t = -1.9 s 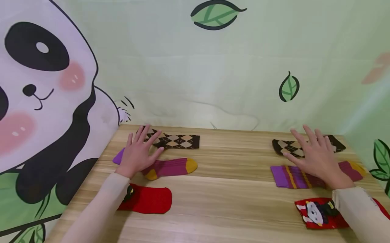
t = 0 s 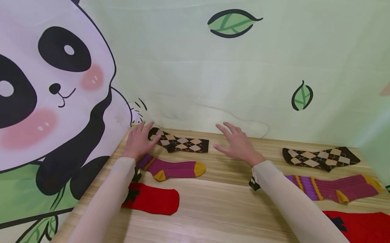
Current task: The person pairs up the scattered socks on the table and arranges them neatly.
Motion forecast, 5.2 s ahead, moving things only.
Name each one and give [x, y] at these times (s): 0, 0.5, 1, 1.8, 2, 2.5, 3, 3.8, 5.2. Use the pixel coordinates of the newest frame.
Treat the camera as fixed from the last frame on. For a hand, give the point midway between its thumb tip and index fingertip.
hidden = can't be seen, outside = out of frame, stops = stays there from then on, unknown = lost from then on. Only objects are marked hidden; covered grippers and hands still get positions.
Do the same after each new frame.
right hand: [212, 134] [199, 135] [195, 137] [194, 143] [194, 143] [194, 143] [194, 143] [197, 141] [201, 136]

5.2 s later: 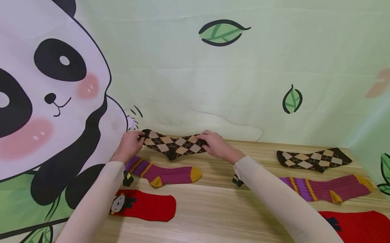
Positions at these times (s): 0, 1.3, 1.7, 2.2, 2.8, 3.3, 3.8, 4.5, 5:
brown argyle sock: [174, 146] [178, 148] [180, 149] [184, 150] [189, 155] [194, 160] [202, 165] [217, 173] [224, 182]
left hand: [147, 134] [149, 136] [151, 137] [153, 139] [157, 141] [161, 145] [167, 150] [177, 159] [182, 166]
right hand: [197, 140] [200, 143] [201, 144] [209, 146] [216, 151] [222, 155] [232, 160] [247, 168] [255, 174]

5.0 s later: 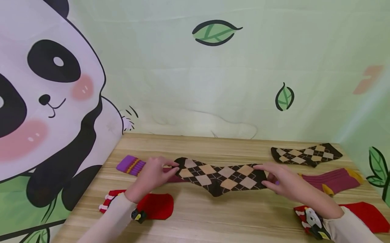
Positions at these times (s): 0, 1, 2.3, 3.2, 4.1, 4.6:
brown argyle sock: [220, 179] [233, 199] [238, 213] [241, 216] stops
left hand: [178, 165] [186, 183] [193, 195] [197, 201] stops
right hand: [250, 171] [262, 190] [266, 201] [266, 206] stops

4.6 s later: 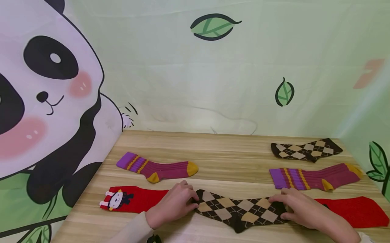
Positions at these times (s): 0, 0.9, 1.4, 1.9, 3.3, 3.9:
left hand: [197, 197] [197, 197] [197, 197] [196, 197] [221, 160] [236, 148]
right hand: [266, 203] [265, 203] [266, 203] [265, 203] [284, 164] [288, 151]

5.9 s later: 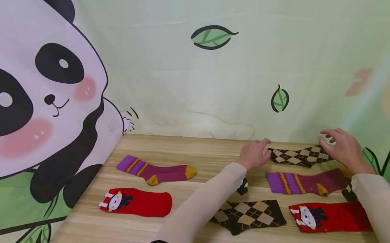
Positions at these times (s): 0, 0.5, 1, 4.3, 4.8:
left hand: [262, 144] [265, 150] [267, 153] [266, 151] [263, 147]
right hand: [307, 136] [309, 140] [307, 146] unknown

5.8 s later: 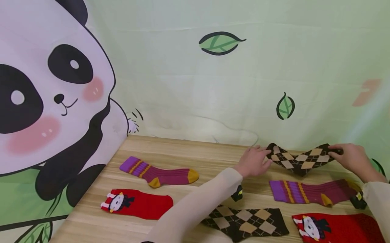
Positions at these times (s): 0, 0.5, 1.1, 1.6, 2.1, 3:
brown argyle sock: [299, 163] [297, 168] [289, 172] [281, 173] [270, 174] [253, 181]
left hand: [263, 153] [260, 154] [252, 155] [245, 156] [233, 156] [213, 161]
right hand: [316, 148] [312, 150] [304, 154] [299, 157] [294, 160] [280, 170]

